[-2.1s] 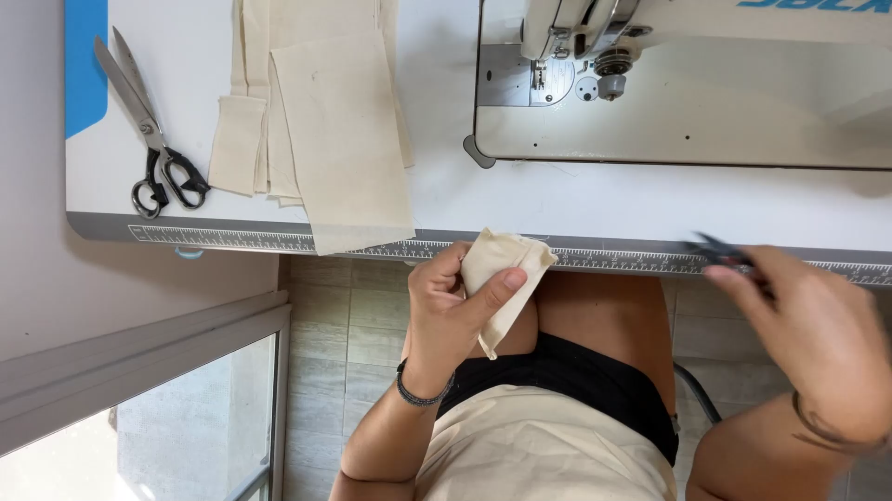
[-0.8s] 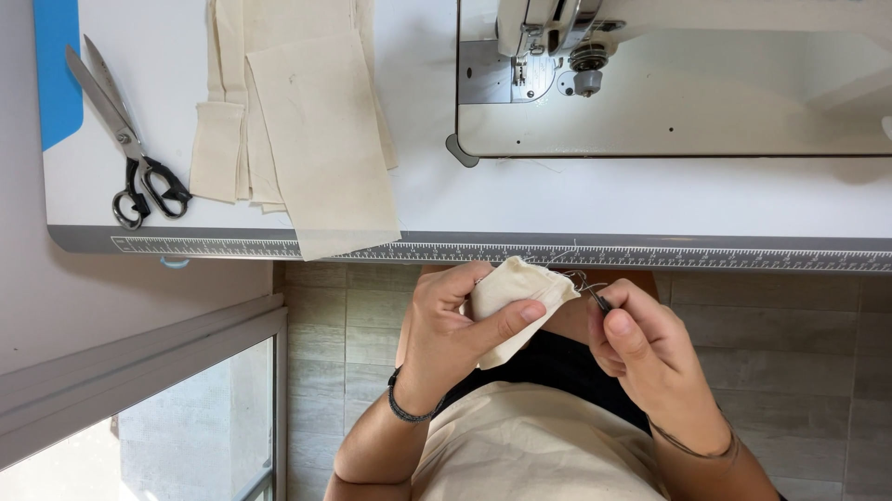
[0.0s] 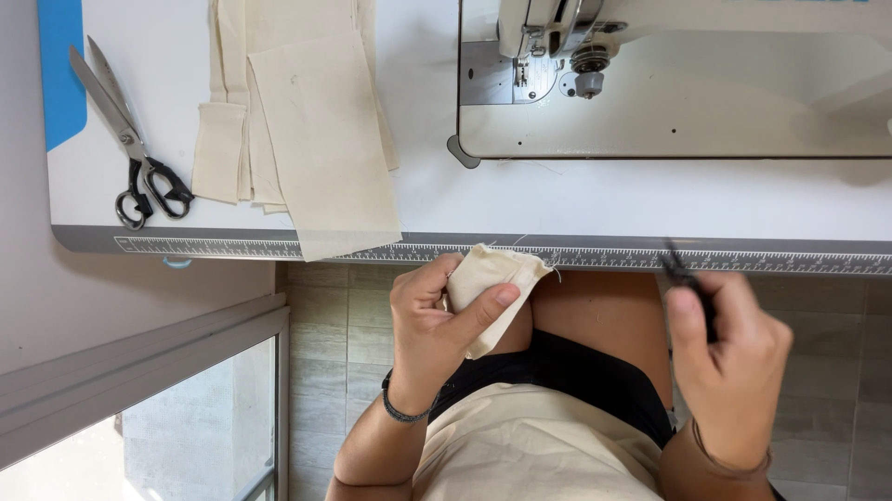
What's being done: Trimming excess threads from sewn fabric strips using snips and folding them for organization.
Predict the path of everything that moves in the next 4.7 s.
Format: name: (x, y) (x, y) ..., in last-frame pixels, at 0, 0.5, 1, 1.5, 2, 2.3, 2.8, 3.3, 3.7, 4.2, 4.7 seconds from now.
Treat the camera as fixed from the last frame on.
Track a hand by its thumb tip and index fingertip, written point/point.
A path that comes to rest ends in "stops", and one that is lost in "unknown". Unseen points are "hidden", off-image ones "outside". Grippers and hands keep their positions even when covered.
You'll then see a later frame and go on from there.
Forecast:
sewn cream fabric strip: (492, 285) (507, 296) (513, 297) (519, 300) (513, 293) (524, 295) (523, 294) (534, 307) (533, 307) (537, 315) (546, 319)
black thread snips: (690, 287) (593, 310) (596, 308) (596, 302) (613, 304) (604, 294) (603, 298) (607, 306) (640, 337) (617, 322) (616, 318)
left hand: (513, 287)/(478, 301) (535, 300)/(456, 320) (538, 301)/(461, 322) (542, 304)/(484, 326) (537, 297)/(465, 318) (548, 299)/(471, 319) (548, 300)/(477, 320) (554, 321)/(515, 325) (556, 320)/(503, 328) (571, 335)/(534, 332) (576, 341)/(527, 340)
right hand: (678, 296)/(688, 296) (589, 328)/(582, 325) (594, 322)/(592, 315) (594, 319)/(596, 313) (621, 313)/(607, 330) (610, 312)/(611, 322) (603, 317)/(610, 316) (611, 316)/(613, 332) (633, 346)/(636, 350) (614, 336)/(611, 326) (620, 334)/(622, 331)

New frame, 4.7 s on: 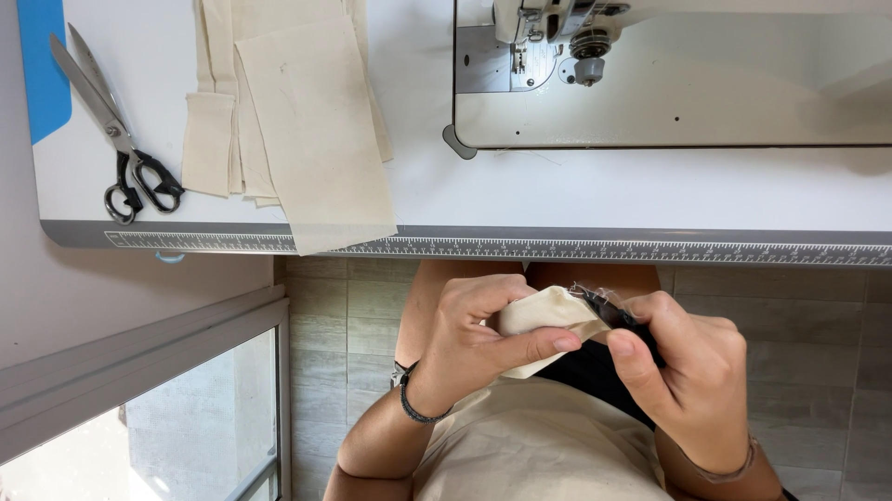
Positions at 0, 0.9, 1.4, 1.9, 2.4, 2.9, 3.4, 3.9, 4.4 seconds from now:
sewn cream fabric strip: (545, 316) (548, 282) (518, 302) (524, 292) (527, 300) (545, 280) (597, 274) (562, 195) (584, 190)
black thread snips: (616, 315) (740, 144) (747, 151) stops
left hand: (575, 339)/(525, 338) (549, 288)/(549, 273) (582, 348)/(572, 331) (526, 311)/(524, 312) (485, 298)/(486, 309) (473, 282)/(470, 291) (433, 291)/(435, 303) (477, 236)/(496, 203) (561, 253)/(519, 181)
right hand: (620, 331)/(622, 327) (725, 155)/(754, 116) (577, 327)/(580, 269) (639, 288)/(637, 282) (816, 208)/(856, 254) (646, 300)/(654, 292) (740, 275)/(735, 290) (632, 215)/(649, 183) (619, 223)/(685, 162)

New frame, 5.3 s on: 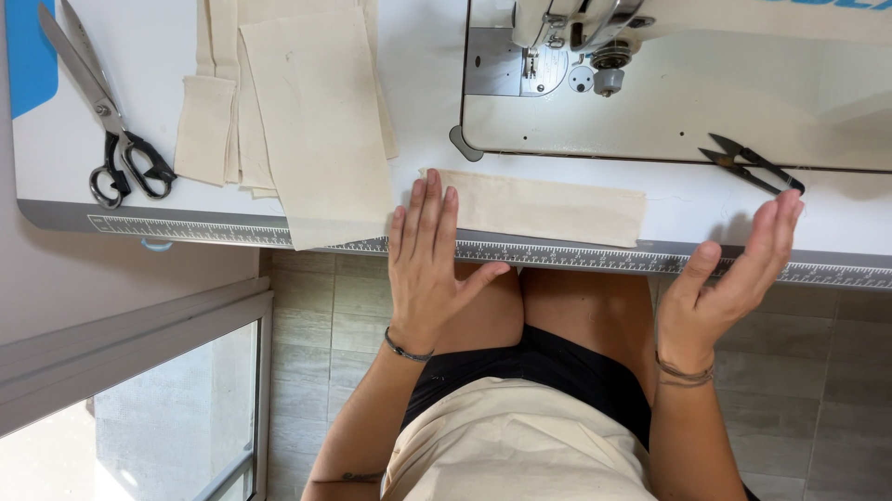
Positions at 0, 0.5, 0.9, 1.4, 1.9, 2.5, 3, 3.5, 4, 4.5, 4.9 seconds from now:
sewn cream fabric strip: (534, 209) (524, 213) (524, 213) (524, 213) (524, 213) (538, 234) (528, 237) (520, 236) (517, 236) (516, 231) (522, 237)
large black-handled scissors: (107, 113) (100, 116) (97, 156) (489, 341) (645, 370) (640, 347) (619, 293) (613, 280) (615, 286) (631, 297) (626, 297)
left hand: (511, 264)/(451, 190) (171, 120)/(101, 132) (134, 158)/(138, 169) (509, 343)/(506, 359) (653, 406)/(678, 387) (625, 214)/(609, 203) (611, 213)/(603, 219) (606, 214)/(603, 212) (607, 214)/(604, 212) (599, 194)/(583, 195) (611, 198)/(595, 192)
right hand: (718, 247)/(770, 205) (620, 282)/(637, 248) (507, 316)/(504, 295) (575, 322)/(561, 321) (649, 472)/(601, 428) (619, 404)/(614, 400) (604, 362)/(598, 353) (580, 342)/(598, 342) (588, 364)/(589, 345) (599, 365)/(619, 353) (572, 362)/(637, 359)

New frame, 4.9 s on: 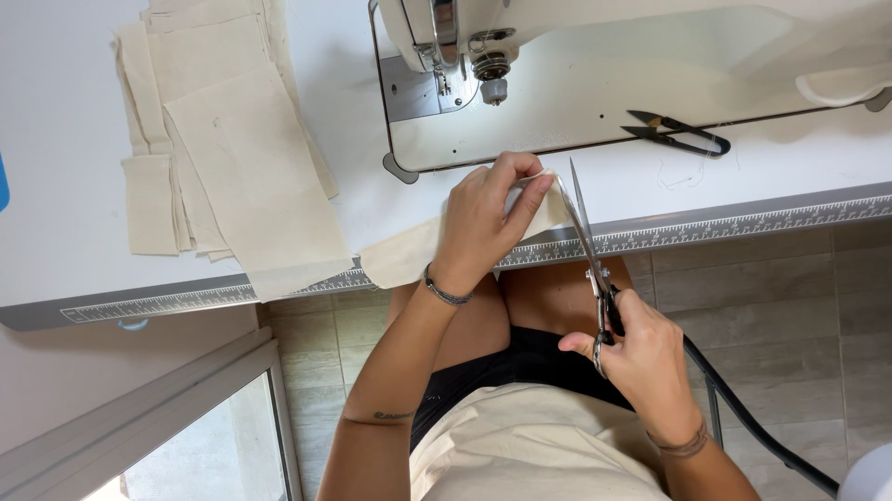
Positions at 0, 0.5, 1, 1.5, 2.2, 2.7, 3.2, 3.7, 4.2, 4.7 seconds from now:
sewn cream fabric strip: (471, 237) (470, 233) (506, 242) (516, 242) (516, 229) (523, 259) (571, 195) (622, 196) (650, 229) (580, 232)
large black-handled scissors: (595, 273) (598, 271) (650, 263) (657, 185) (618, 129) stops
left hand: (546, 181)/(533, 178) (539, 175)/(529, 177) (524, 184)/(521, 192) (505, 156)/(510, 179) (437, 156)/(513, 176) (431, 138)/(507, 161) (483, 175)/(506, 176) (526, 222)/(536, 228) (540, 256)/(551, 261) (576, 311)/(574, 317)
right hand: (558, 347)/(621, 332) (567, 336)/(639, 341) (612, 332)/(623, 315) (649, 236)/(701, 221) (586, 200)/(569, 196) (533, 265)/(540, 256) (579, 214)/(592, 207) (610, 254)/(642, 250) (632, 298)/(674, 300) (642, 314)/(669, 303)

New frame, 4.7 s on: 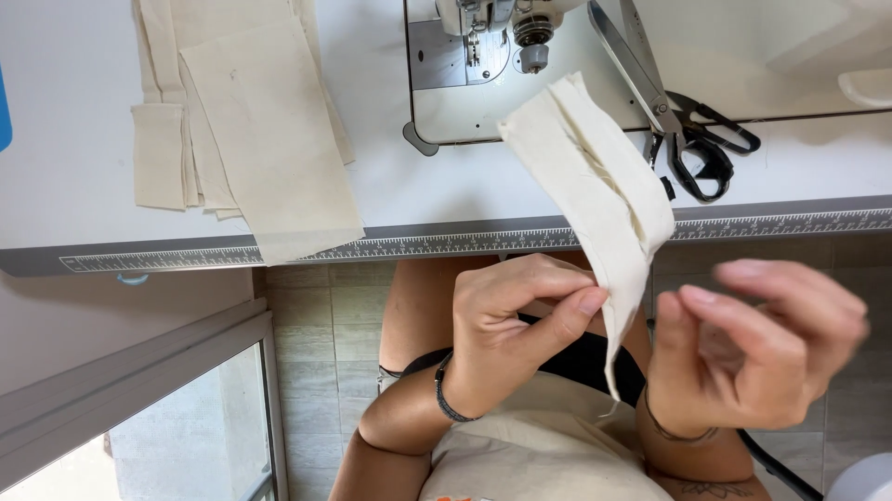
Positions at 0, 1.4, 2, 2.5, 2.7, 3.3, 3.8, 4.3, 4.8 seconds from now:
sewn cream fabric strip: (617, 212) (592, 266) (624, 245) (598, 327) (598, 327) (605, 209) (574, 239) (550, 253) (578, 194)
left hand: (602, 294)/(598, 300) (582, 286)/(579, 300) (562, 264)/(558, 275) (583, 296)/(580, 310) (587, 306)/(585, 317) (577, 239)/(573, 241) (567, 216)/(559, 236) (541, 198)/(527, 229) (553, 237)/(579, 208)
right hand: (671, 301)/(697, 293) (592, 295)/(622, 294) (707, 302)/(706, 298) (705, 289)/(697, 294) (710, 307)/(705, 308) (590, 295)/(599, 305) (560, 304)/(567, 306) (653, 260)/(635, 277) (575, 248)/(574, 266)

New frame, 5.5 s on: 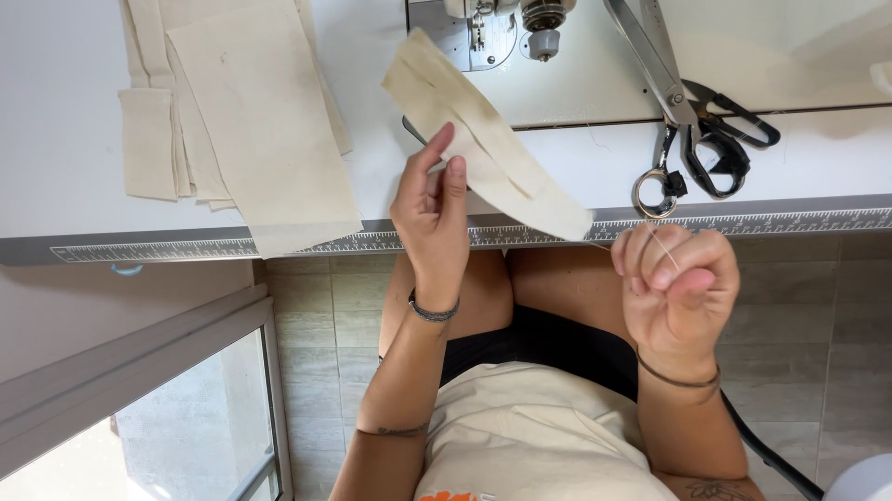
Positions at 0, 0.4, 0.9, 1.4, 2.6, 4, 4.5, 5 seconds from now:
sewn cream fabric strip: (481, 139) (469, 138) (471, 150) (479, 152) (500, 112) stops
black thread snips: (733, 114) (733, 114) (733, 114) (733, 114) (594, 221) (610, 226) (591, 231) (584, 229)
left hand: (456, 163)/(447, 133) (539, 211)/(551, 181) (583, 250)/(568, 181) (574, 206)/(580, 199) (555, 223)/(550, 228) (559, 216)/(561, 220) (555, 226)/(550, 224) (557, 231)/(551, 229)
right hand: (696, 281)/(661, 286) (655, 232)/(632, 234) (639, 238)/(629, 243) (558, 360)/(546, 333) (595, 232)/(612, 215) (612, 238)/(629, 218) (598, 244)/(607, 221) (593, 242)/(601, 223)

